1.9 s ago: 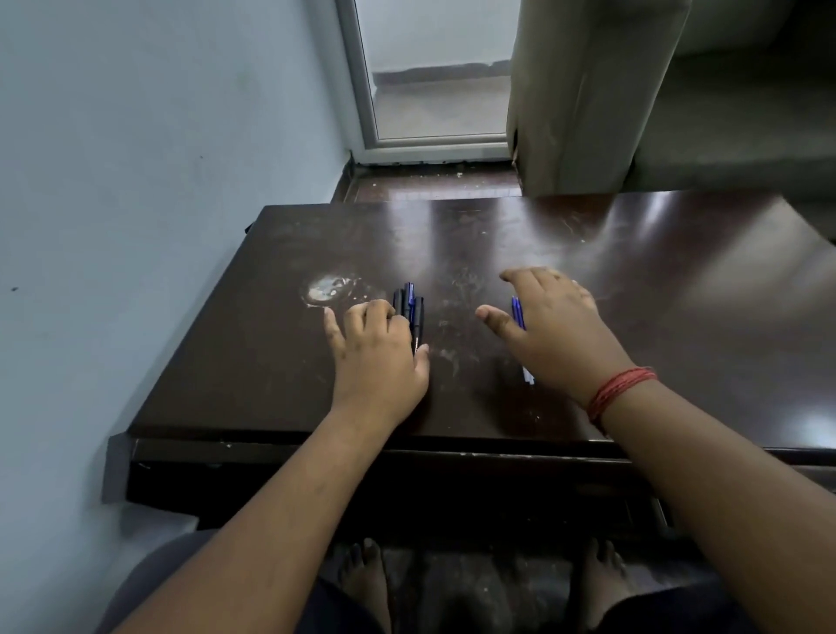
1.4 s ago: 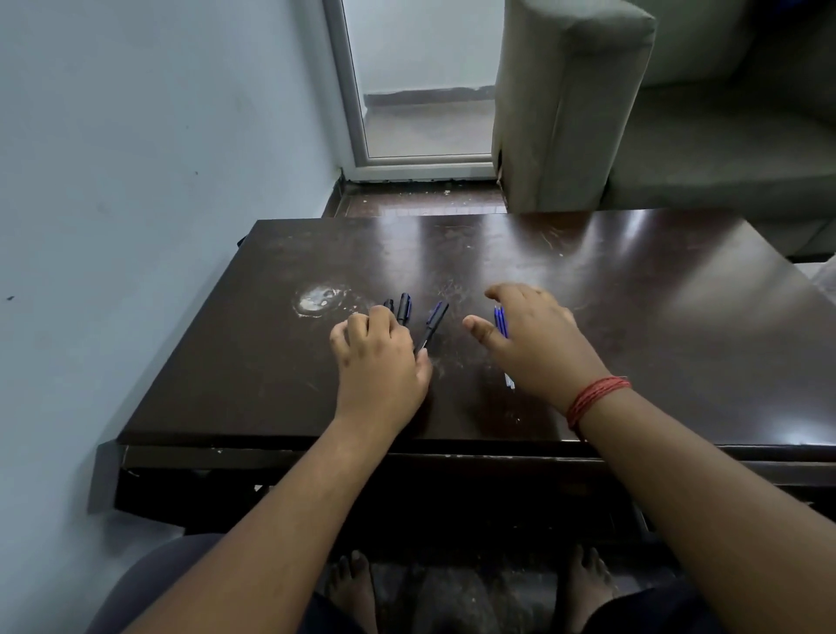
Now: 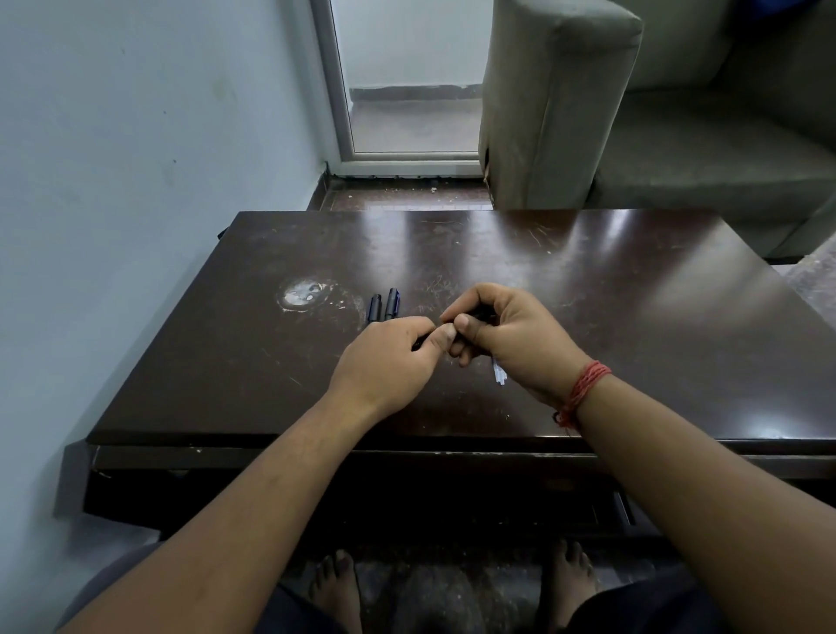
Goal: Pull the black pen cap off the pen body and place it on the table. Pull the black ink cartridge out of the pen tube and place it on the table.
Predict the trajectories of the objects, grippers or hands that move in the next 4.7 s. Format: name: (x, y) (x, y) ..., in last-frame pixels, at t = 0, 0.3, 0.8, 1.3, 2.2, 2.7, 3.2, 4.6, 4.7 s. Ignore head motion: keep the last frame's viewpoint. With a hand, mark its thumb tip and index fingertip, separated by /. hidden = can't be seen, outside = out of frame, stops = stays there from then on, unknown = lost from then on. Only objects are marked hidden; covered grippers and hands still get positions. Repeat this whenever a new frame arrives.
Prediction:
black pen barrel: (421, 342) (411, 334) (374, 311) (380, 317) (420, 340) (427, 336) (428, 335) (393, 316) (392, 313)
black pen cap: (479, 314) (459, 308) (417, 330) (421, 344) stops
black pen grip with blue tip: hidden hidden (357, 293) (369, 304) (409, 322) (432, 332) (443, 327) (478, 303) (455, 316)
left hand: (449, 324)/(426, 363) (436, 313)/(409, 356) (377, 304)/(379, 330) (383, 315)/(381, 340) (435, 334)/(425, 361) (427, 336)/(419, 356) (426, 336)/(414, 357) (393, 312)/(399, 331) (391, 309)/(397, 328)
right hand: (457, 322)/(448, 326) (458, 309)/(455, 304) (425, 327)/(438, 331) (432, 298)/(442, 312) (430, 318)/(437, 338) (440, 313)/(441, 333) (445, 331)/(438, 330) (488, 293)/(503, 301) (465, 311)/(481, 319)

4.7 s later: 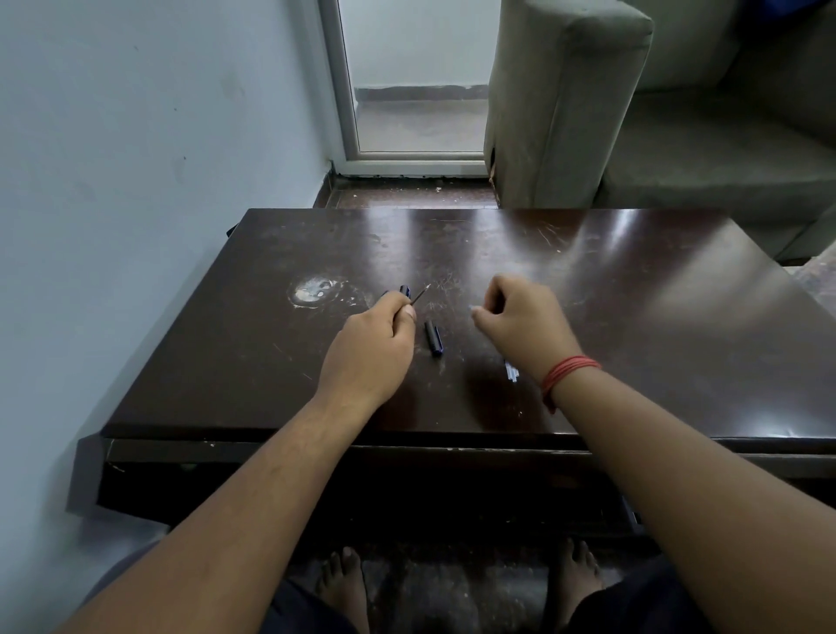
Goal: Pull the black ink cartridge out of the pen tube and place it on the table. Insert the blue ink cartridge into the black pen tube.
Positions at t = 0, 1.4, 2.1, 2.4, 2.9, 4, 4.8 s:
black pen barrel: (405, 309) (424, 330) (408, 318) stops
black pen grip with blue tip: (475, 310) (494, 338) stops
black ink cartridge: (421, 294) (465, 301) (635, 297) (645, 336) (635, 331) (635, 324) (635, 324)
left hand: (405, 304)/(411, 324) (428, 324)/(433, 339) (415, 311)/(421, 329) stops
right hand: (477, 307)/(494, 316) (462, 293)/(462, 298) (620, 286)/(628, 297) (615, 318)/(633, 322) (614, 318)/(633, 323) (494, 319)/(497, 319) (521, 302)/(527, 308)

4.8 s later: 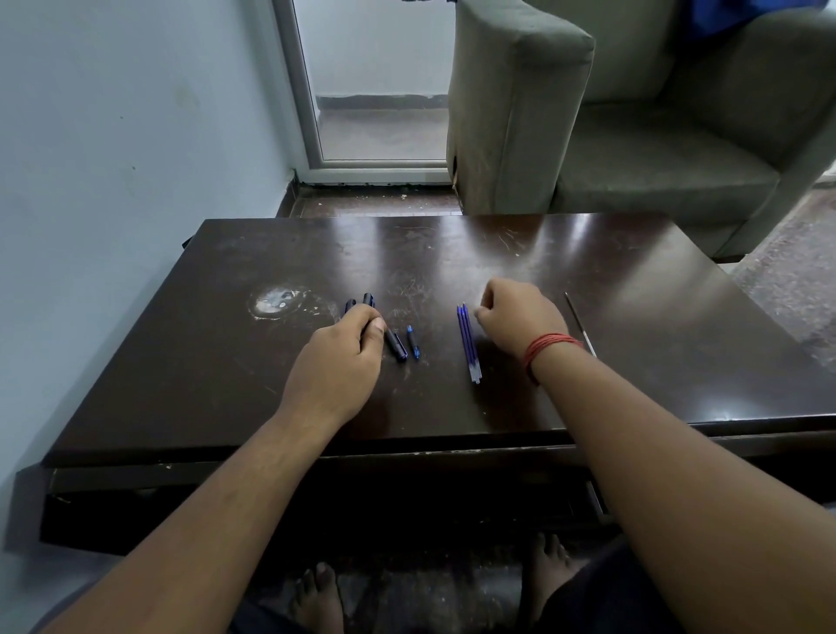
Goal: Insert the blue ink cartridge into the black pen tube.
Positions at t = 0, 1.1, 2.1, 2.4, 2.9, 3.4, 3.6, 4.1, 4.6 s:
black pen barrel: (368, 327) (373, 331) (370, 327) (392, 329) (393, 329) (379, 317) (380, 316) (379, 317) (384, 323)
black pen grip with blue tip: (413, 342) (413, 342) (413, 342) (413, 342) (413, 342) (413, 342) (413, 342) (427, 309) (442, 276)
blue ink cartridge: (472, 341) (477, 317) (500, 305) (452, 278) (440, 279) (395, 295) (396, 294) (394, 295) (402, 300)
left hand: (376, 319)/(382, 337) (382, 322)/(387, 343) (378, 321)/(385, 331) (393, 332)/(404, 341) (394, 333)/(402, 344) (381, 319)/(391, 326) (382, 317)/(391, 325) (381, 319)/(389, 326) (385, 324)/(395, 338)
right hand: (481, 305)/(487, 311) (496, 323)/(495, 329) (494, 296)/(494, 300) (458, 274)/(459, 269) (448, 276)/(447, 271) (448, 291)/(453, 297) (450, 322)/(467, 323) (442, 335)/(448, 328) (461, 277)/(446, 273)

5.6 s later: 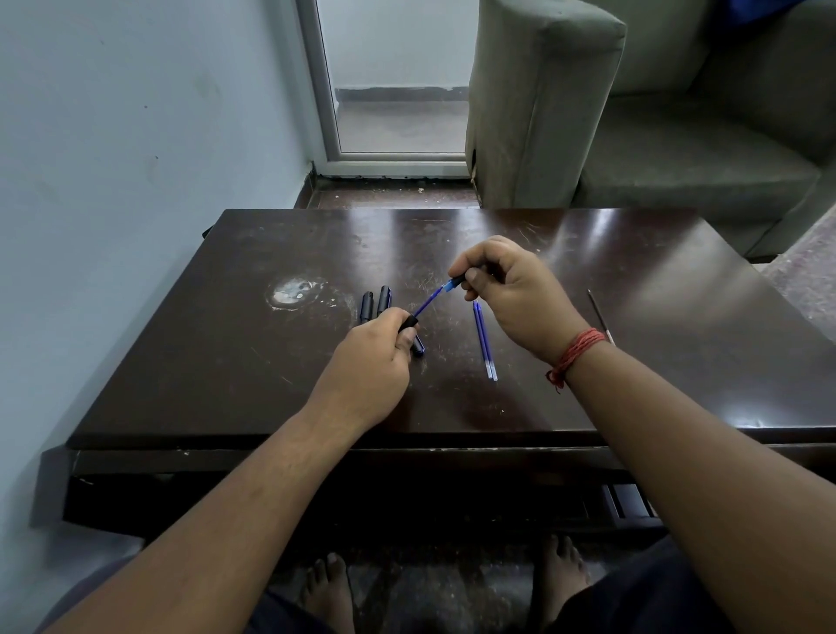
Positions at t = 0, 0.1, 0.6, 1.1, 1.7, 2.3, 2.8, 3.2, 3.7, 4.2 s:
black pen grip with blue tip: (458, 280) (467, 270) (465, 280) (442, 304) (435, 311) (436, 318) (438, 317) (436, 318) (439, 314) (429, 312)
right hand: (476, 272)/(457, 274) (484, 267)/(465, 266) (482, 274)/(464, 276) (447, 308)/(438, 299) (438, 297)/(438, 286) (441, 307)/(442, 313) (434, 298)/(444, 317) (436, 304)/(439, 307) (445, 307)/(439, 307) (432, 296)/(438, 308)

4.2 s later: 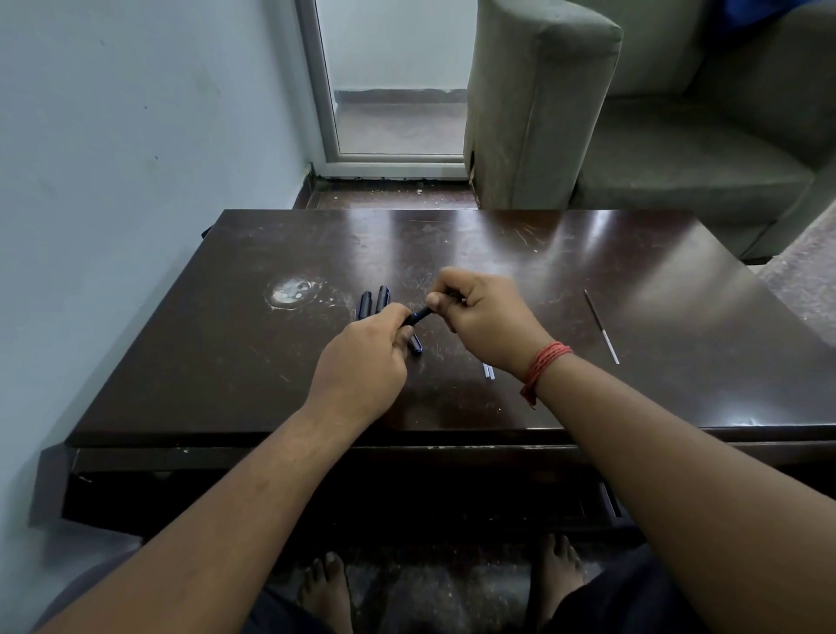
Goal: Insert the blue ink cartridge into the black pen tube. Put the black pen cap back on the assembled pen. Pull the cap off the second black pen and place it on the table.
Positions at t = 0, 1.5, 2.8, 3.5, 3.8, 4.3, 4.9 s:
black pen barrel: (409, 320) (403, 329) (514, 325) (587, 350) (573, 332) stops
black pen cap: (415, 344) (461, 283) (501, 253) (557, 299) stops
black pen barrel: hidden hidden (382, 324) (382, 324) (382, 324) (382, 324) (424, 321)
black pen cap: (383, 298) (383, 298) (383, 298) (383, 298) (383, 298) (383, 298) (466, 277)
left hand: (404, 324)/(410, 332) (402, 329)/(406, 340) (433, 332)/(422, 297) (405, 327)/(403, 311) (372, 329)/(367, 328) (388, 350)/(363, 354) (416, 330)/(397, 338)
right hand: (430, 295)/(435, 307) (484, 269)/(461, 276) (490, 270)/(494, 230) (556, 302)/(572, 309) (553, 280)/(579, 279) (495, 278)/(509, 270) (479, 252)/(479, 275)

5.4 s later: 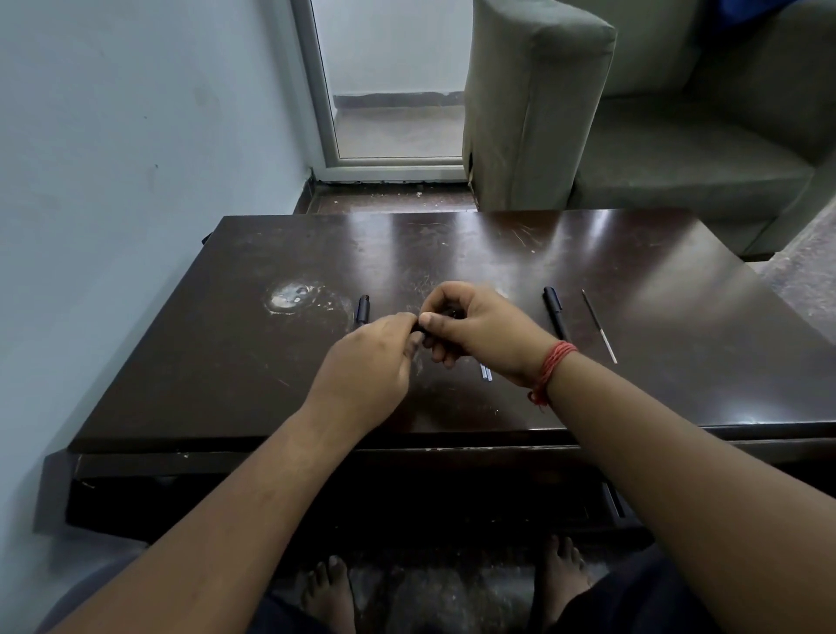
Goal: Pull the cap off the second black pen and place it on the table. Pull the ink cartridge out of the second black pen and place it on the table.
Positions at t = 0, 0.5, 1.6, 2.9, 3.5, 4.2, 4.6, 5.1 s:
black pen barrel: (415, 325) (395, 335) (414, 334) (407, 333) (412, 333) (404, 332) (399, 324) (380, 312)
black pen cap: (451, 311) (452, 300) (429, 351) stops
black pen grip with blue tip: hidden hidden (427, 331) (437, 319) (428, 327) (433, 317) (446, 293) (438, 322)
left hand: (415, 333)/(416, 336) (424, 317)/(407, 350) (416, 335)/(411, 350) (408, 328)/(410, 353) (409, 326)/(415, 353) (406, 321)/(412, 347) (401, 318)/(403, 343) (382, 308)/(387, 330)
right hand: (422, 319)/(424, 324) (434, 307)/(430, 311) (418, 307)/(427, 338) (420, 326)/(418, 319) (425, 317)/(423, 327) (446, 319)/(427, 318) (458, 292)/(448, 287) (449, 321)/(454, 324)

